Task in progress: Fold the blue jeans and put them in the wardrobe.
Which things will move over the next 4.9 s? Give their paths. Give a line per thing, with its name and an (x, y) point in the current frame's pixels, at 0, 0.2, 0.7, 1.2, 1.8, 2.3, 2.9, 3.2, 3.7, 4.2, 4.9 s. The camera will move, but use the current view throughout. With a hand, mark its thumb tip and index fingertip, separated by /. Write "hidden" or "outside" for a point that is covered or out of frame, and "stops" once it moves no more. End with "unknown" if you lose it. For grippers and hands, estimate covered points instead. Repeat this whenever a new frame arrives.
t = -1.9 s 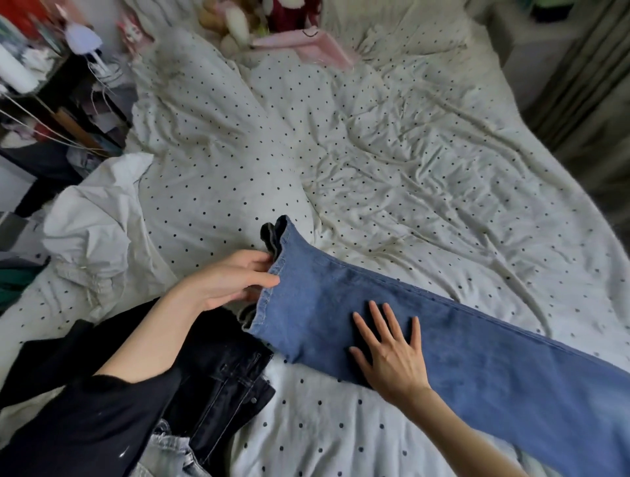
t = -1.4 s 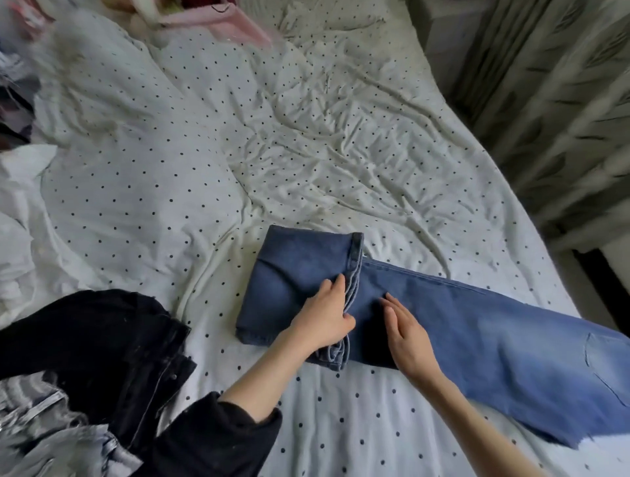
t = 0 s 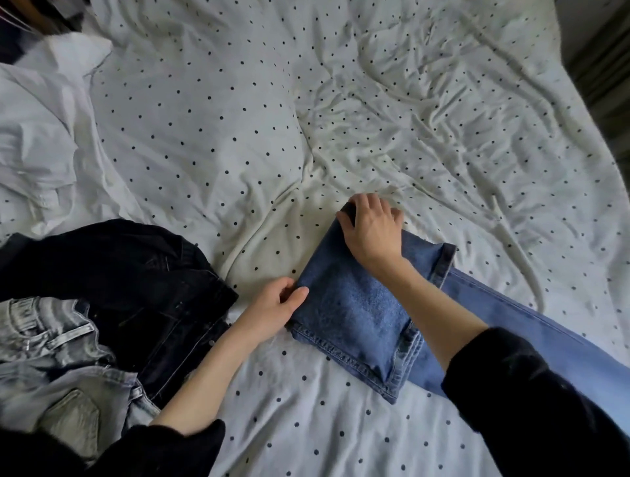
blue jeans: (433, 325) (468, 344) (622, 458) outside outside outside (551, 462) (506, 433) (497, 428) outside (511, 444)
left hand: (307, 286)/(308, 292) (314, 291)/(312, 287) (447, 321)/(467, 295) (477, 358)/(480, 316) (471, 367)/(475, 327) (481, 441)/(484, 366) (494, 458)/(470, 386) (395, 393)/(385, 362) (405, 399)/(389, 349) (562, 471)/(541, 395) (466, 410)/(465, 389)
right hand: (342, 211)/(354, 201) (342, 285)/(355, 254) (462, 330)/(447, 320) (567, 407)/(582, 374) (517, 405)/(537, 361) (504, 466)/(516, 390) (508, 405)/(464, 412) (530, 446)/(525, 405) (483, 450)/(477, 399) outside/(556, 451) (577, 466)/(571, 471)

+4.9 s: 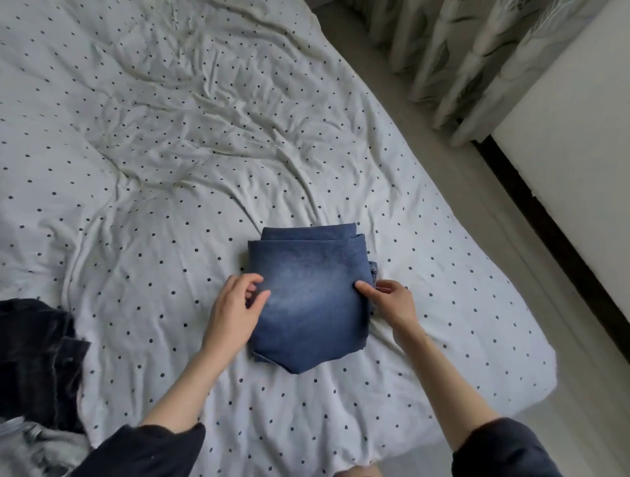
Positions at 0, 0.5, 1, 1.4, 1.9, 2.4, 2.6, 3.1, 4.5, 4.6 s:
blue jeans: (309, 295) (313, 294) (356, 301) outside hidden hidden hidden hidden hidden hidden
left hand: (264, 292)/(260, 279) (272, 272)/(270, 268) (300, 271)/(302, 259) (557, 474)/(539, 429) unknown
right hand: (353, 283)/(367, 289) (357, 277)/(377, 282) (431, 306)/(465, 322) outside unknown

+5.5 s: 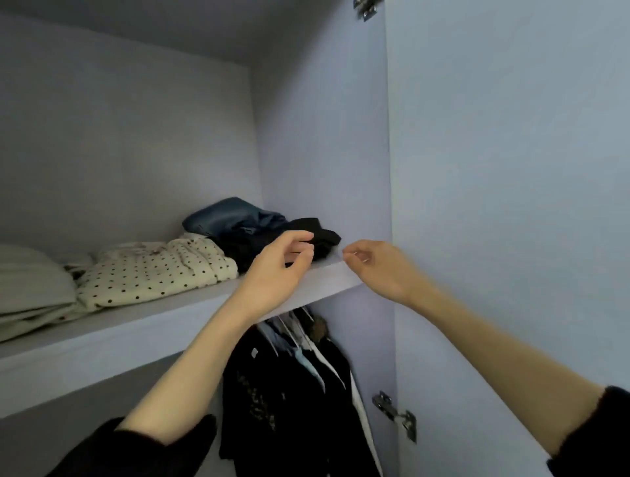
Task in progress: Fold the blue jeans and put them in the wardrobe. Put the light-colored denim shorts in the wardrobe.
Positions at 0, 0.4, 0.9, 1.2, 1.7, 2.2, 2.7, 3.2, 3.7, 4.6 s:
left hand: (311, 249)/(318, 233) outside unknown
right hand: (344, 252)/(338, 252) outside unknown

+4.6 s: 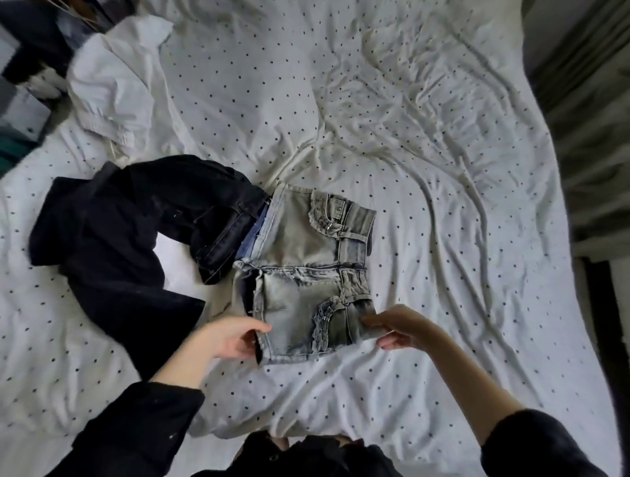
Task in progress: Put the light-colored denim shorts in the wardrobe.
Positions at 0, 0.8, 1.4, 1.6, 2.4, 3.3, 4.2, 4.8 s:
light-colored denim shorts: (310, 273) (314, 235) (302, 257) (254, 299) outside hidden hidden hidden
left hand: (274, 332)/(266, 329) (262, 247)/(245, 240) (259, 289)/(243, 296) (212, 347)/(203, 365) outside unknown
right hand: (362, 322)/(369, 331) (359, 237)/(360, 242) (345, 231)/(351, 222) (293, 258)/(299, 242) outside unknown

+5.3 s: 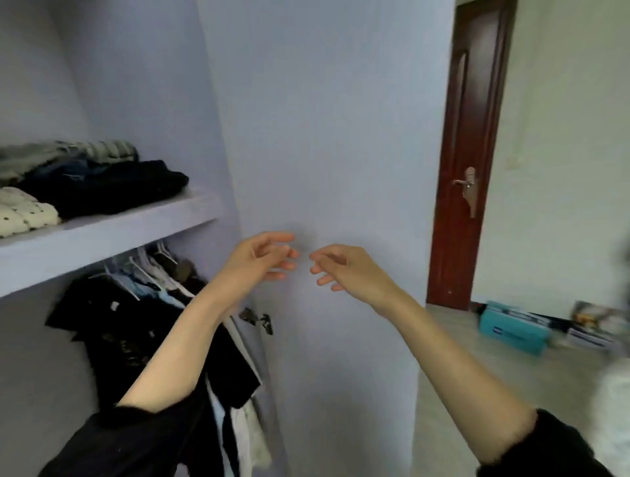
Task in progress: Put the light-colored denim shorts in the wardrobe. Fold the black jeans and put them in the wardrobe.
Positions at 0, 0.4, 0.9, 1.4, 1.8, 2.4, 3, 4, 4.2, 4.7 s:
left hand: (285, 249)/(294, 239) outside outside outside outside unknown
right hand: (315, 256)/(307, 259) outside outside unknown

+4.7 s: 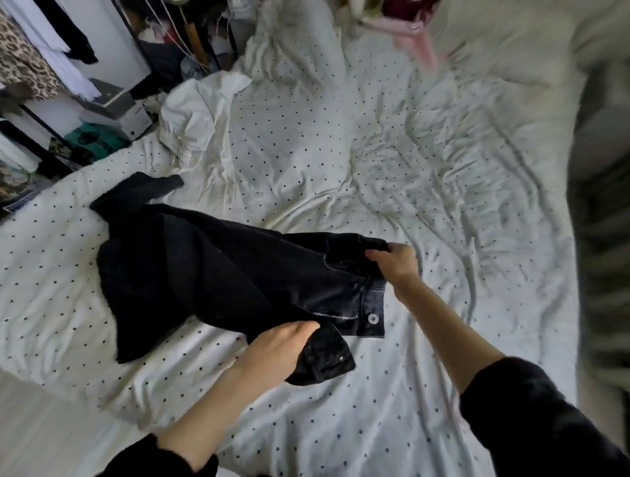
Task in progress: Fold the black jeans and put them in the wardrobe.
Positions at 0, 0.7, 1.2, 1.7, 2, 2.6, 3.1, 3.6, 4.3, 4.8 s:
black jeans: (236, 275) (339, 285) (349, 291) (363, 317) (375, 312) (426, 354) (436, 344) (483, 375) (416, 332) (334, 336)
left hand: (291, 336)/(322, 308) (394, 355)/(431, 328) (421, 301)/(411, 291) (416, 447)/(416, 448) (456, 338)/(460, 331) (496, 280)/(490, 271) (527, 258)/(529, 253) (589, 293)/(599, 286) (352, 331)/(367, 315) (216, 382)/(218, 379)
right hand: (368, 254)/(369, 255) (498, 366)/(494, 374) (541, 350)/(545, 351) outside (527, 441)/(513, 446) (507, 452)/(511, 451) (571, 457)/(555, 467) outside (458, 413)/(474, 401) (313, 400)/(315, 392)

